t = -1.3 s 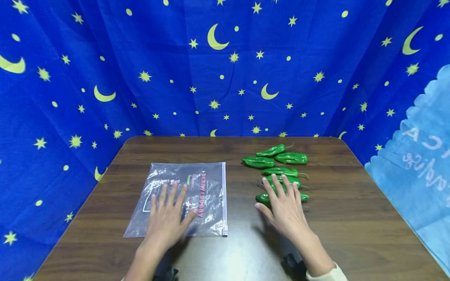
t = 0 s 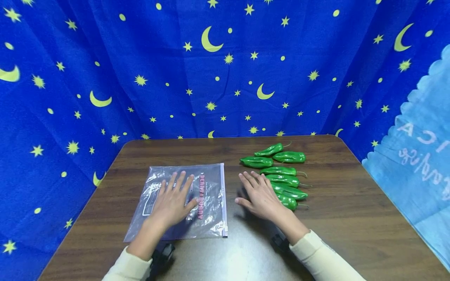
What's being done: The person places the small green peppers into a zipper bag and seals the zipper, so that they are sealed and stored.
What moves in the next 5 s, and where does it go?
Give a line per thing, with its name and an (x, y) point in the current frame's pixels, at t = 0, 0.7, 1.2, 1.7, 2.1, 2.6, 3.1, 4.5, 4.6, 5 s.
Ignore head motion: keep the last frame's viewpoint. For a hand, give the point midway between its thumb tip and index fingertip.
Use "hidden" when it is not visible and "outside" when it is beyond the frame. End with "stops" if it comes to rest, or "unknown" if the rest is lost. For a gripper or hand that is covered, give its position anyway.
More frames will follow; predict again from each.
right hand: (237, 187) (231, 185) (227, 187) (225, 193) (224, 194) (223, 195) (223, 197) (216, 200) stops

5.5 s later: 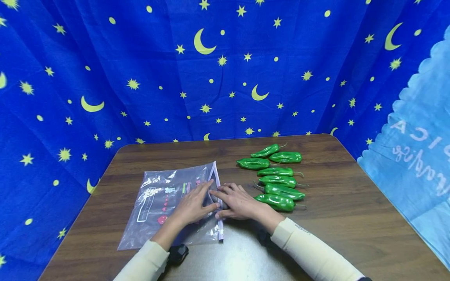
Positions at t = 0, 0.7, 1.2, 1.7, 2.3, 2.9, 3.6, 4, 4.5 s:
clear plastic zipper bag: (176, 205) (174, 205) (170, 201) (165, 197) (162, 193) stops
left hand: (215, 192) (208, 192) (202, 188) (196, 186) (192, 182) stops
right hand: (211, 203) (226, 199) (245, 195) (266, 196) (283, 201) (285, 203) (283, 207) (284, 208) (282, 205)

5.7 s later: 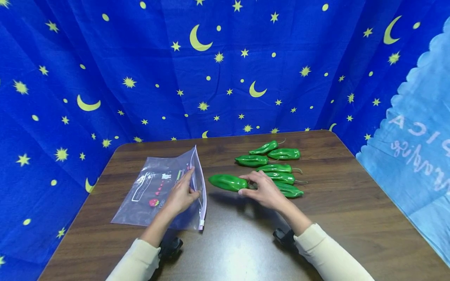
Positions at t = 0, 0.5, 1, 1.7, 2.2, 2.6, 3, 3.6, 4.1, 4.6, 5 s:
clear plastic zipper bag: (165, 189) (165, 189) (167, 188) (170, 185) (171, 183) (175, 182) (177, 182) (177, 182) (173, 181) stops
plump green pepper: (229, 183) (220, 185) (218, 181) (216, 180) (214, 179) (210, 178) (207, 177) (203, 177) (198, 179) stops
left hand: (195, 180) (195, 181) (193, 179) (191, 174) (193, 172) (195, 171) (197, 170) (196, 168) (189, 167) stops
right hand: (237, 185) (229, 186) (226, 183) (224, 181) (221, 180) (216, 178) (211, 177) (204, 176) (218, 177) (250, 182) (278, 186)

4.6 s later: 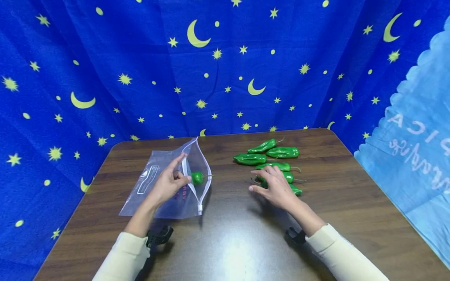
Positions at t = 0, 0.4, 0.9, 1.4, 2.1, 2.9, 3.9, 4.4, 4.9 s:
long green pepper: (293, 190) (293, 190) (282, 189) (283, 188) (281, 190) (280, 188) (249, 193) (242, 193) (237, 188)
right hand: (249, 181) (277, 185) (286, 188) (287, 189) (288, 191) (286, 190) (254, 193) (247, 192) (241, 188)

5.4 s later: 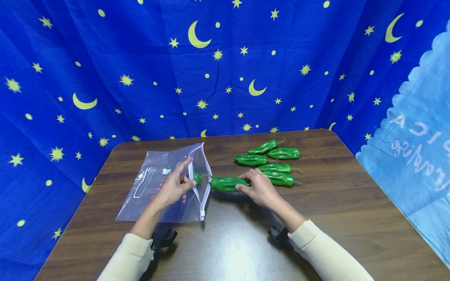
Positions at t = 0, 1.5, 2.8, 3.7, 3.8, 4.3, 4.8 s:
long green pepper: (231, 184) (220, 179) (205, 178) (198, 182) stops
right hand: (235, 184) (224, 178) (203, 177) (233, 174) (238, 174) (261, 173) (274, 173)

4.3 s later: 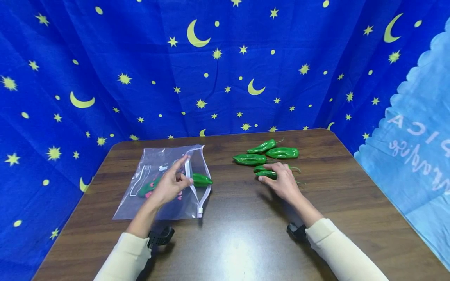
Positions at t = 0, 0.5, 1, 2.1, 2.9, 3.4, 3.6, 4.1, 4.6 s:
pointed green pepper: (271, 176) (271, 176) (274, 178) (274, 178) (273, 179) (263, 180) (259, 181) (249, 185) (238, 187)
right hand: (260, 172) (273, 173) (280, 176) (283, 179) (281, 179) (272, 180) (267, 181) (256, 185) (246, 186)

